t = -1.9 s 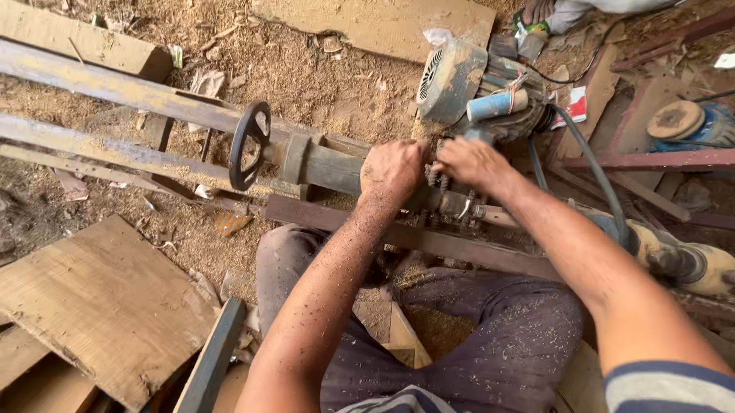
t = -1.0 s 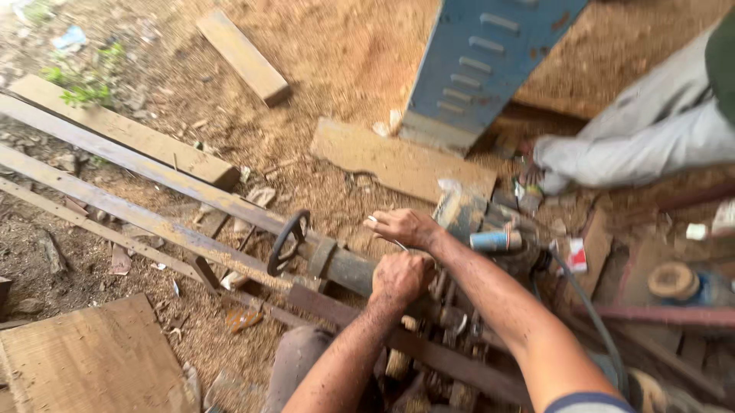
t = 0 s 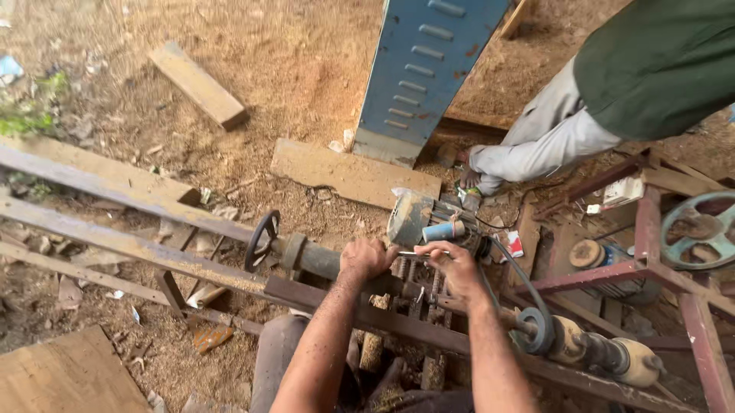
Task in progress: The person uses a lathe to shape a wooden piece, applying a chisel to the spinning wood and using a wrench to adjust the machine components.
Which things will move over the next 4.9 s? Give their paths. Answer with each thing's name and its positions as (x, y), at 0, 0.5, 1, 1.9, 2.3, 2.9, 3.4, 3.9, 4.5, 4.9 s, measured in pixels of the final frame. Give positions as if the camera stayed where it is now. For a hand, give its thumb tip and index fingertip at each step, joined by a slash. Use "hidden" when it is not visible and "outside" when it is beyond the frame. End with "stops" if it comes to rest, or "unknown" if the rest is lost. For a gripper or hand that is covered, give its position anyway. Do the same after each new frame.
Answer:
small silver open-ended wrench: (420, 255) (532, 264) (480, 397) (493, 342) (464, 290) (474, 287) (465, 331) (490, 357) (453, 335) (453, 339)
turned wooden handle: (454, 305) (454, 305) (454, 305) (454, 305) (458, 295) (466, 296) (456, 355) (448, 338) stops
black spoked handwheel: (262, 241) (262, 241) (288, 224) (270, 213) (266, 219) (260, 230) stops
left hand: (398, 249)/(375, 250) (397, 270)/(374, 261) (335, 224)/(325, 215) (303, 185)/(293, 176) (318, 151)/(302, 138) (329, 161)/(315, 142) (471, 393)/(468, 342) (455, 352)/(454, 325) (454, 350)/(455, 316) (453, 354)/(452, 318)
right hand: (432, 257)/(424, 254) (531, 304)/(521, 299) (462, 400)/(452, 391) (490, 359)/(501, 341) (466, 313)/(470, 297) (475, 308)/(483, 286) (450, 353)/(455, 337) (481, 381)/(477, 356) (462, 367)/(468, 345) (464, 374)/(471, 352)

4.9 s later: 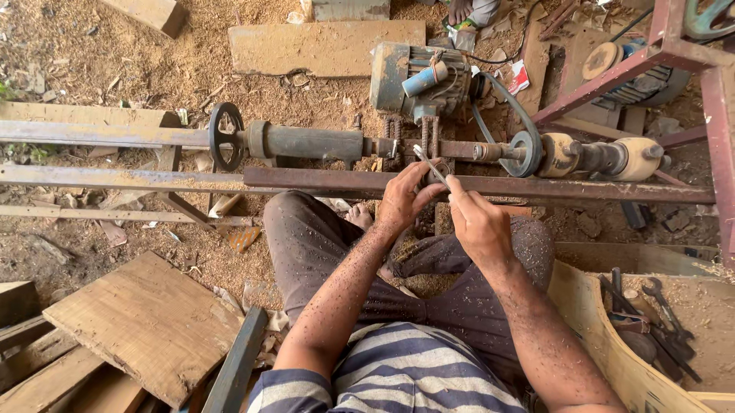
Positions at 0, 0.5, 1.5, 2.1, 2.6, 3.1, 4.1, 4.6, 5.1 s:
small silver open-ended wrench: (435, 172) (450, 161) (440, 159) (493, 194) (521, 219) (528, 228) (501, 185) (495, 185) (495, 185)
turned wooden handle: (434, 176) (436, 177) (436, 176) (418, 169) (453, 215) (451, 226) (434, 240) (427, 235) (417, 235)
left hand: (443, 189)/(435, 158) (442, 191)/(433, 163) (441, 188)/(432, 164) (422, 178)/(415, 149) (399, 202)/(412, 185) (406, 215)/(417, 202) (434, 264)/(426, 238) (427, 260)/(423, 237) (416, 254)/(412, 236)
right hand: (454, 198)/(455, 177) (468, 187)/(466, 165) (454, 190)/(455, 169) (468, 213)/(469, 208) (490, 233)/(484, 215) (488, 244)/(483, 231) (496, 191)/(494, 184) (476, 162)/(476, 136) (464, 151)/(462, 130)

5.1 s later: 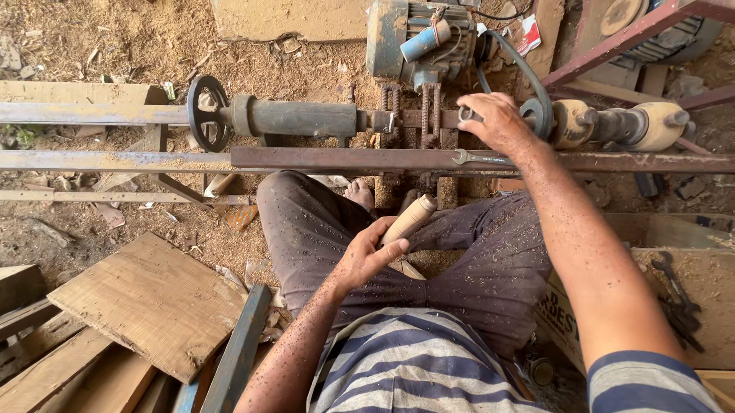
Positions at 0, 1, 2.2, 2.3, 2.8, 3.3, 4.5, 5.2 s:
small silver open-ended wrench: (487, 159) (487, 159) (487, 159) (487, 159) (492, 163) (501, 158) (435, 124) (410, 137)
turned wooden handle: (408, 221) (404, 245) (415, 160) (412, 154) (412, 143) (407, 137) (410, 140) (411, 142)
small metal ferrule ring: (466, 114) (443, 234) (416, 156) (412, 150) (415, 141) (409, 133) (414, 135) (415, 137)
left hand: (406, 243)/(403, 221) (394, 270)/(393, 236) (404, 173)/(403, 139) (403, 170)/(397, 131) (425, 155)/(415, 121) (419, 145)/(410, 127) (424, 148)/(417, 135) (425, 150)/(416, 140)
right hand: (459, 128)/(457, 105) (441, 255)/(436, 218) (399, 167)/(414, 139) (398, 161)/(411, 133) (497, 172)/(503, 151) (512, 163)/(502, 157) (457, 152)/(455, 152) (430, 166)/(433, 152)

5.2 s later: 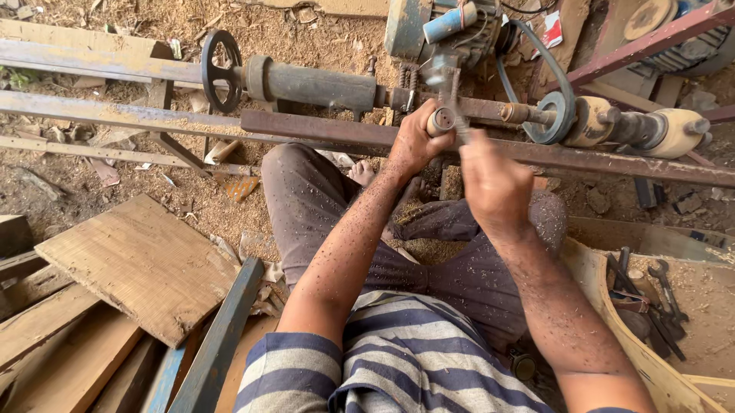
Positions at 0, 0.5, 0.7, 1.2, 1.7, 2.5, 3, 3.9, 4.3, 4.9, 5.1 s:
small silver open-ended wrench: (455, 111) (482, 117) (457, 116) (447, 119) (467, 91) (453, 110) (439, 123) (499, 234) (490, 233) stops
turned wooden handle: (440, 123) (437, 124) (438, 123) (440, 123) (437, 125) (436, 119) (431, 126) (470, 192) (475, 209) stops
small metal ferrule ring: (444, 118) (442, 119) (443, 119) (445, 120) (442, 121) (441, 115) (435, 122) (472, 156) (485, 176) stops
left hand: (453, 132)/(446, 121) (454, 135)/(446, 120) (453, 131)/(444, 120) (458, 134)/(446, 119) (450, 131)/(448, 116) (451, 136)/(444, 120) (449, 137)/(444, 119) (492, 189)/(465, 137) (482, 187)/(489, 164) (475, 188)/(485, 170) (471, 189)/(480, 165)
right hand: (464, 146)/(468, 133) (464, 154)/(468, 137) (461, 154)/(469, 134) (456, 153)/(460, 134) (466, 135)/(469, 126) (464, 145)/(465, 147) (456, 144)/(457, 151) (473, 243)/(462, 222) (472, 241)/(455, 238) stops

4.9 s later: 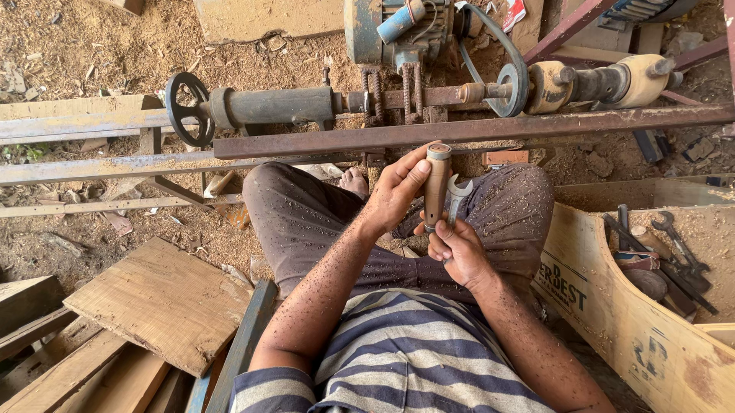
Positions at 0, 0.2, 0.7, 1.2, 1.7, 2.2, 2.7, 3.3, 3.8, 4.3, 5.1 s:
small silver open-ended wrench: (454, 209) (457, 207) (456, 208) (462, 212) (464, 220) (503, 228) (548, 235) (555, 231) (540, 206) (564, 235) (571, 235)
turned wooden handle: (435, 187) (435, 187) (417, 205) (326, 71) (339, 79) (419, 107) (536, 154) (541, 145) (540, 147) (538, 142) (537, 142)
small metal ferrule ring: (439, 151) (436, 150) (394, 123) (357, 99) (362, 98) (451, 132) (530, 118) (534, 112) stops
left hand: (425, 164)/(436, 145) (422, 165)/(430, 140) (395, 197)/(412, 171) (343, 87)/(330, 73) (354, 98)/(341, 83) (441, 125)/(429, 105) (524, 143)/(549, 132) (528, 141)/(548, 119) (531, 138)/(546, 120) (522, 142)/(545, 120) (520, 137)/(541, 118)
right hand: (443, 220)/(424, 216) (445, 221)/(427, 217) (441, 225)/(433, 233) (454, 223)/(441, 215) (460, 229)/(450, 214) (501, 239)/(488, 234) (534, 250)/(527, 244) (542, 247)/(535, 241) (528, 206)/(505, 214) (531, 195)/(512, 195) (541, 194)/(524, 199)

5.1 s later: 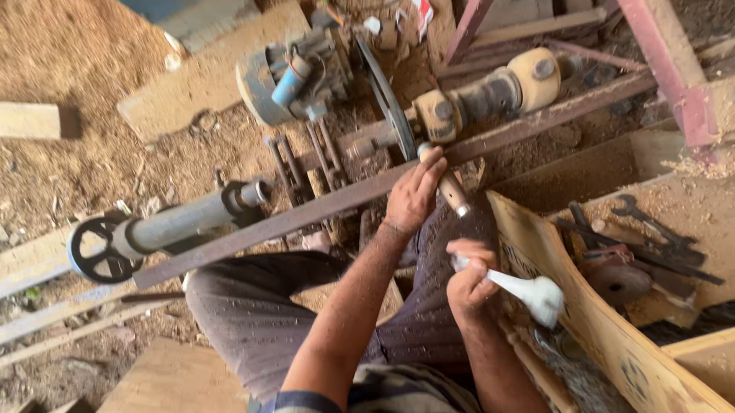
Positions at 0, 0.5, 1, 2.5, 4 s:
small silver open-ended wrench: (505, 281) (498, 273) (610, 231) hidden (662, 291)
turned wooden handle: (446, 182) (445, 185) (443, 176) (444, 187) (432, 83)
large dark open-ended wrench: (656, 225) (656, 225) (656, 225) (669, 160) (525, 237)
left hand: (430, 181)/(439, 160) (436, 181)/(445, 160) (435, 169)/(447, 149) (435, 179)/(442, 154) (440, 111)/(422, 81)
right hand: (462, 244)/(449, 252) (454, 245)/(438, 250) (578, 237)/(575, 231) (665, 168)/(681, 165) (518, 265)/(508, 238)

